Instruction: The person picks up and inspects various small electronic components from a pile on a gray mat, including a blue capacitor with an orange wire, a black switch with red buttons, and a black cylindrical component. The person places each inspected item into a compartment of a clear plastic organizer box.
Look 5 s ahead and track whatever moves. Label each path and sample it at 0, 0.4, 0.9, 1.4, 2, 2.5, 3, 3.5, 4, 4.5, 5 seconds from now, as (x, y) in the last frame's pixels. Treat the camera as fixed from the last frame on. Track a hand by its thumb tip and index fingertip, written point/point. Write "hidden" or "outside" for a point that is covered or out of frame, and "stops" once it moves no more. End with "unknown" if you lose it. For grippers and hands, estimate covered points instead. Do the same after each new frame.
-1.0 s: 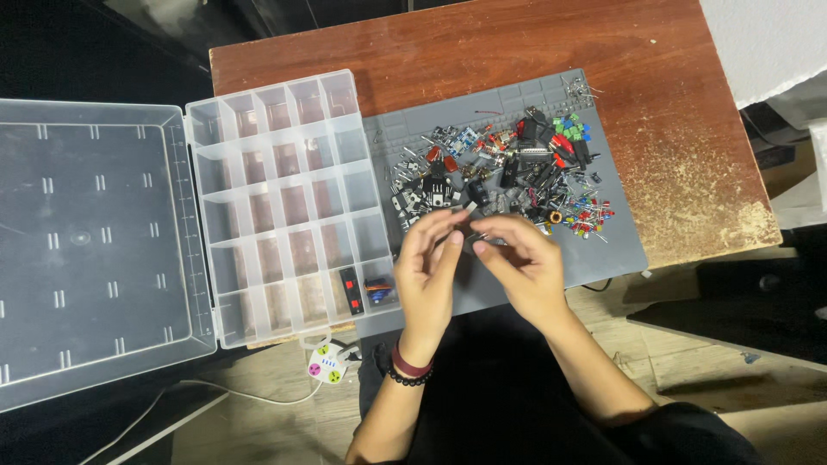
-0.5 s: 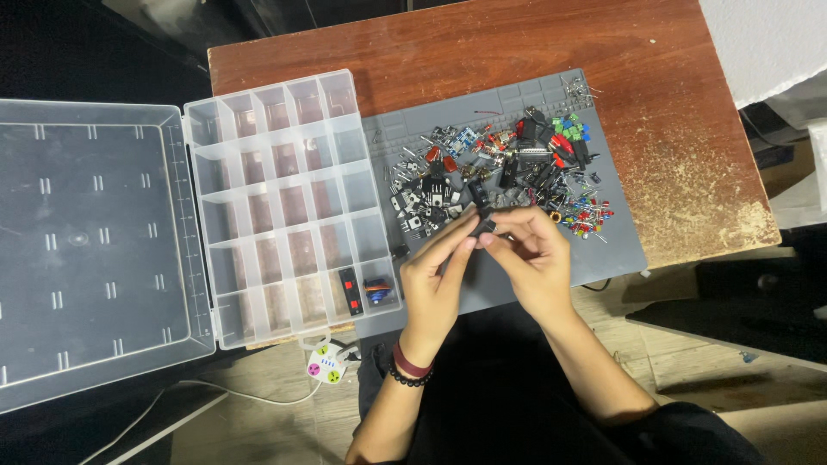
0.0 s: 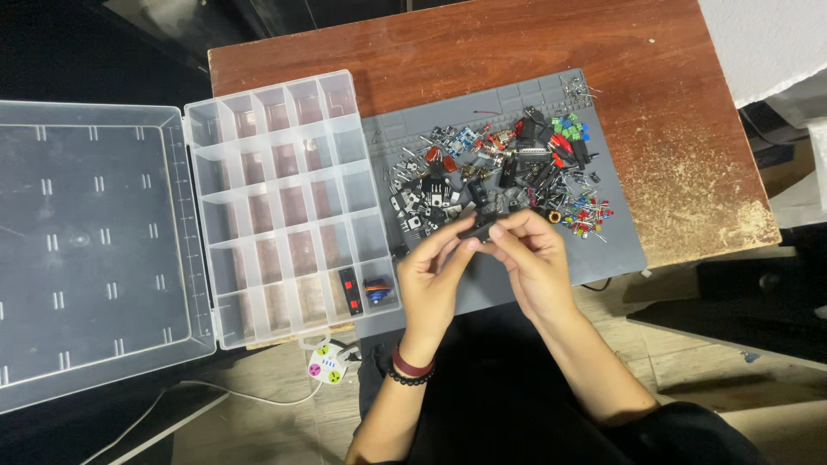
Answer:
small black plastic switch component: (478, 231) (471, 227) (470, 234) (465, 236) (470, 239) (473, 241) (470, 245) (454, 248) (433, 255) (302, 299) (315, 292)
left hand: (477, 241)/(472, 219) (459, 233)/(451, 209) (463, 233)/(468, 213) (449, 230)/(459, 214) (468, 238)/(467, 214) (473, 242)/(463, 211) (481, 250)/(468, 223) (450, 254)/(455, 227) (437, 277)/(418, 248) (308, 303)/(292, 304) (317, 300)/(309, 297)
right hand: (493, 226)/(492, 229) (481, 238)/(500, 203) (463, 249)/(489, 204) (465, 243)/(472, 226) (466, 247)/(471, 229) (474, 242)/(477, 223) (463, 256)/(469, 236) (459, 256)/(465, 246) (438, 271)/(446, 270) (492, 233)/(489, 231) (497, 229)/(495, 225)

